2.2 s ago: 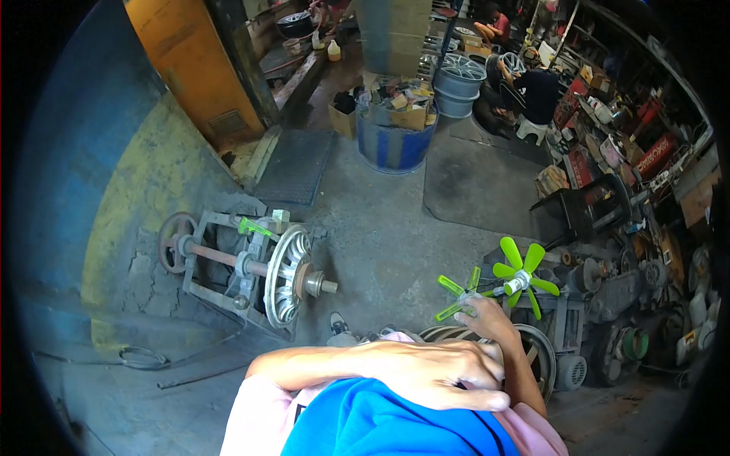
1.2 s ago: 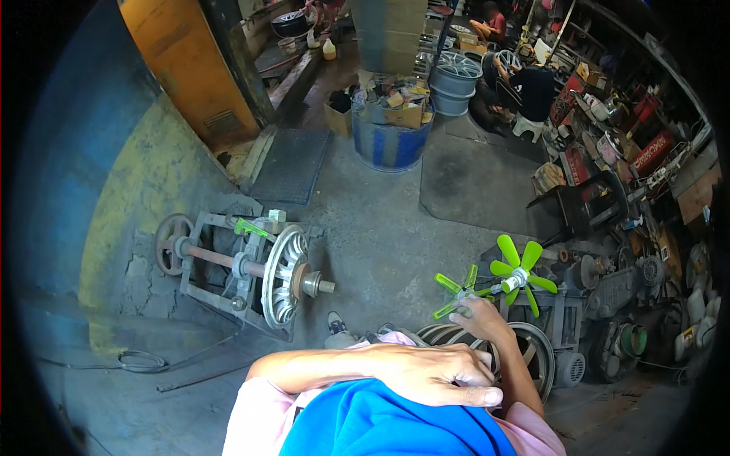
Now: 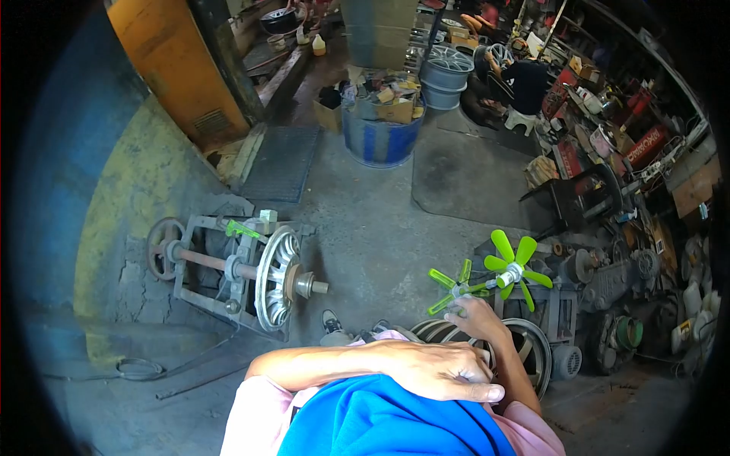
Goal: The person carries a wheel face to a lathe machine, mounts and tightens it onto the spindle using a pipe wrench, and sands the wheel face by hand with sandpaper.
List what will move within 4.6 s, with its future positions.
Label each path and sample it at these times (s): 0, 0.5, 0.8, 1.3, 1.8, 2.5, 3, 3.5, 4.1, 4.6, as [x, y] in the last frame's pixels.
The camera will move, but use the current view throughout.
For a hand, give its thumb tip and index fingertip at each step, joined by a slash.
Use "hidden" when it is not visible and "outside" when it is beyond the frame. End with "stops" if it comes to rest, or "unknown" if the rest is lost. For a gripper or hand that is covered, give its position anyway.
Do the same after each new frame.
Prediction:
left hand: [496, 395]/[459, 392] [502, 396]/[464, 394] [511, 421]/[485, 416] [498, 416]/[472, 409] [497, 417]/[473, 410] [494, 418]/[469, 410] [498, 413]/[465, 406] [501, 419]/[480, 410] [501, 419]/[472, 408] [489, 409]/[456, 393]

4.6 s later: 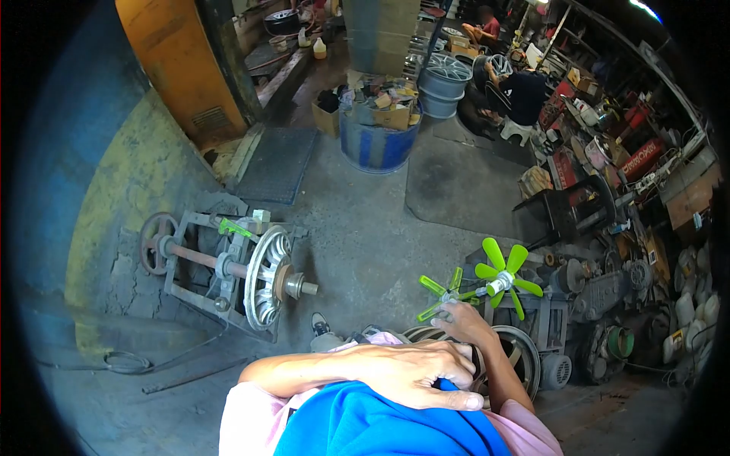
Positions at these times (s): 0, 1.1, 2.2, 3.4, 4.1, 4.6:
left hand: [474, 410]/[440, 394] [476, 421]/[447, 405] [344, 289]/[356, 302] [388, 403]/[378, 388] [377, 403]/[381, 395] [381, 398]/[387, 384]
right hand: [435, 323]/[439, 312] [437, 320]/[441, 308] [428, 289]/[430, 275] [374, 244]/[378, 232] [552, 309]/[556, 290] [351, 243]/[354, 235]

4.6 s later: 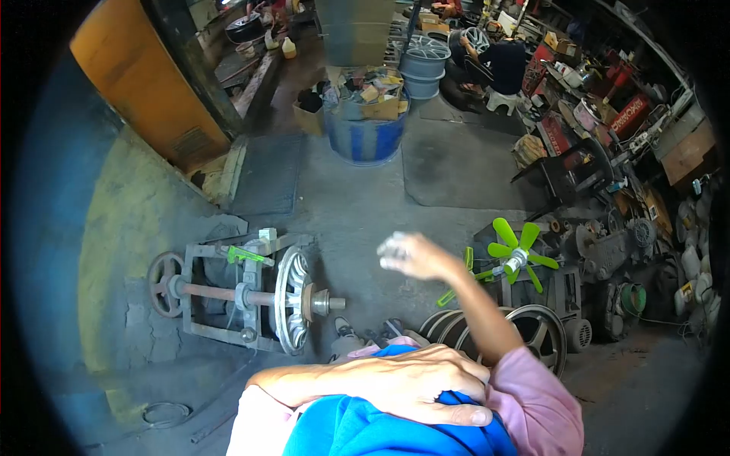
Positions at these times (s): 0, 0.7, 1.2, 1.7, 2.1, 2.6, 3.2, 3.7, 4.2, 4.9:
large steel hex nut: [248, 334] [248, 334] [248, 334] [248, 334] [248, 334] [248, 334] [257, 342] [264, 347] [241, 330] [361, 294]
left hand: [482, 427]/[476, 409] [488, 450]/[479, 433] [498, 434]/[492, 419] [507, 444]/[502, 428] [497, 442]/[479, 424] [448, 432]/[440, 418] [228, 325]/[238, 328] [250, 334]/[258, 343] [231, 320]/[241, 324] [359, 298]/[348, 302]
right hand: [386, 263]/[385, 252] [606, 298]/[608, 267] [420, 289]/[418, 279] [514, 159]/[506, 130] [562, 289]/[557, 264] [433, 301]/[430, 287] [406, 312]/[412, 299] [360, 320]/[365, 310] [309, 310]/[305, 296] [356, 308]/[351, 286]

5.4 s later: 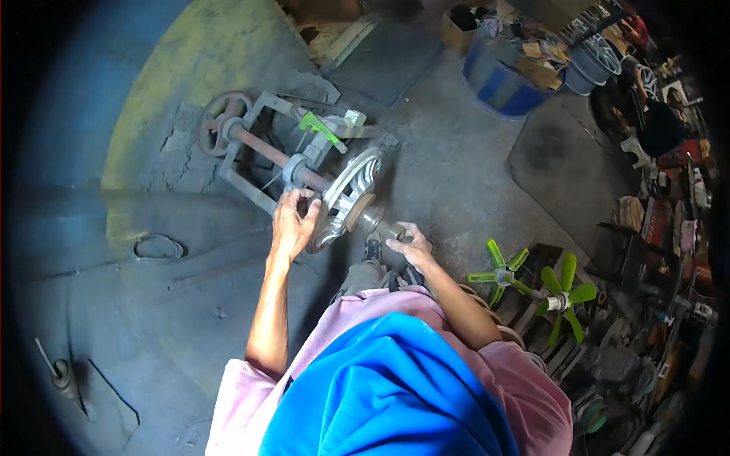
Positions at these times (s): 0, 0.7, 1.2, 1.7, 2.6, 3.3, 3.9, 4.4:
left hand: [318, 202]/[311, 197] [328, 207]/[321, 210] stops
right hand: [390, 242]/[398, 223] [391, 240]/[398, 225] [400, 234]/[388, 241] [390, 243]/[397, 225] [405, 227]/[397, 231] [403, 225]/[395, 242] [405, 229]/[396, 239] [408, 229]/[400, 233]

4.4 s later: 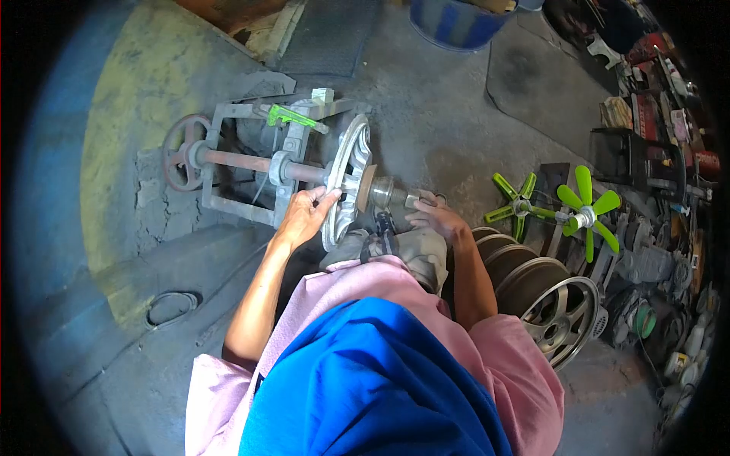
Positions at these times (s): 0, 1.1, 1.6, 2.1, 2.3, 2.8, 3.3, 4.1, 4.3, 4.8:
left hand: [338, 195]/[332, 199] [338, 195]/[331, 197] [339, 195]/[328, 196] [338, 196]/[331, 197] [338, 195]/[331, 196] [339, 196]/[331, 198] [333, 189]/[325, 190] [393, 441]/[439, 415] [388, 446]/[435, 420] [394, 445]/[445, 416]
right hand: [424, 189]/[414, 196] [427, 197]/[409, 196] [412, 189]/[408, 202] [413, 187]/[407, 203] [421, 185]/[406, 194] [411, 191]/[406, 193] [413, 187]/[410, 191] [416, 191]/[407, 193] [412, 190]/[401, 204] [413, 191]/[399, 204]

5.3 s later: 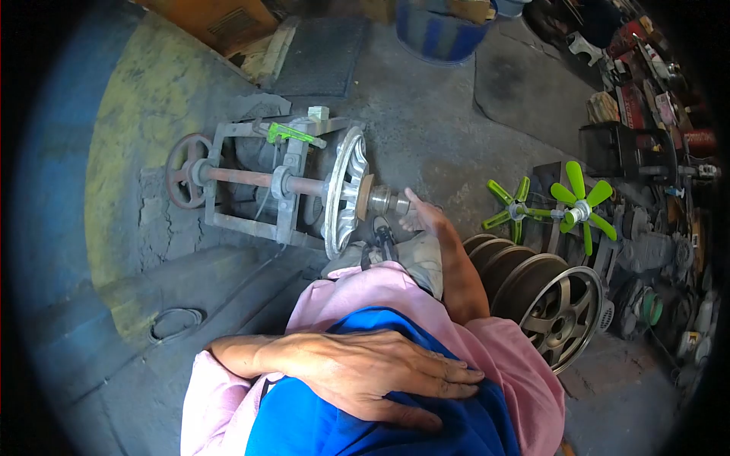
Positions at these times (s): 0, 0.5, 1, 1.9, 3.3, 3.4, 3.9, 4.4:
left hand: [417, 429]/[475, 389] [414, 425]/[467, 386] [405, 421]/[456, 381] [407, 417]/[455, 384] [335, 199]/[335, 209] stops

